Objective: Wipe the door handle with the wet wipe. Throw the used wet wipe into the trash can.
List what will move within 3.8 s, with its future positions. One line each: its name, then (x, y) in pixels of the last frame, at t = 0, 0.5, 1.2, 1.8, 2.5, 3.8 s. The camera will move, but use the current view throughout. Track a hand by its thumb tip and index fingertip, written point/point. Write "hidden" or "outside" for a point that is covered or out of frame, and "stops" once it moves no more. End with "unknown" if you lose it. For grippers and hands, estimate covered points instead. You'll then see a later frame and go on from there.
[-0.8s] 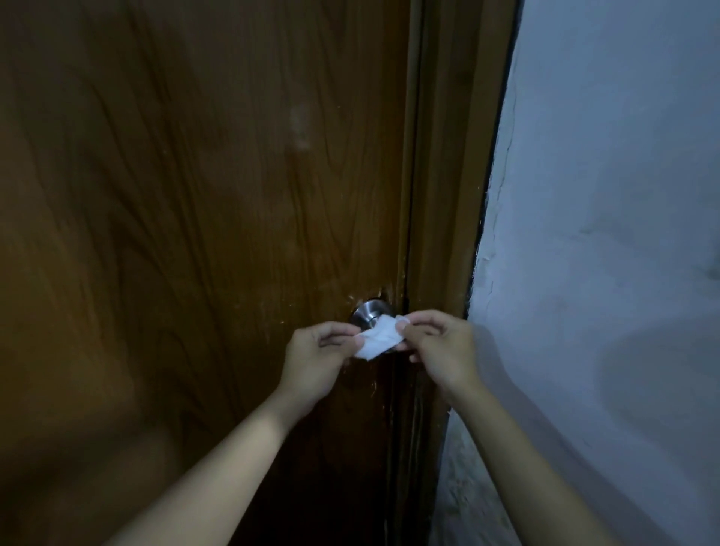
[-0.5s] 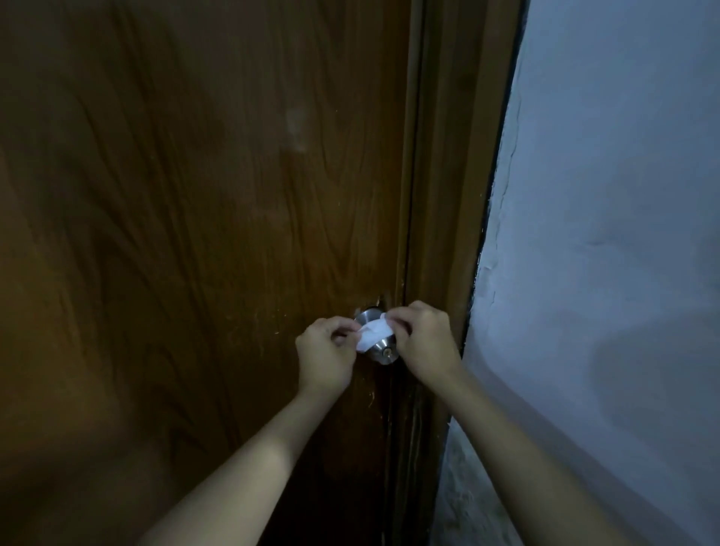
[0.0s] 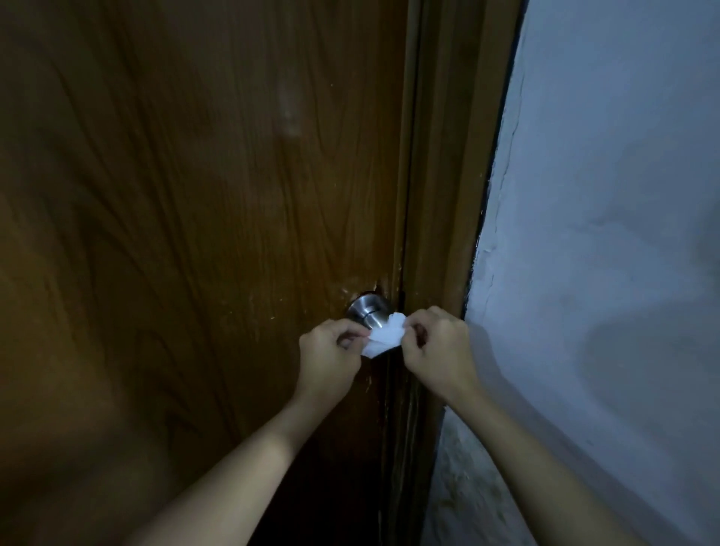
white wet wipe: (385, 337) (383, 337) (378, 343) (381, 336) (370, 385) outside
left hand: (365, 336)/(370, 329) (370, 337)/(372, 329) (354, 330)/(350, 321) (355, 327)/(349, 320) (373, 399)/(380, 374) outside
right hand: (408, 326)/(402, 324) (400, 339)/(393, 319) (402, 329)/(398, 319) (395, 314)/(394, 294) (384, 387)/(387, 366) outside

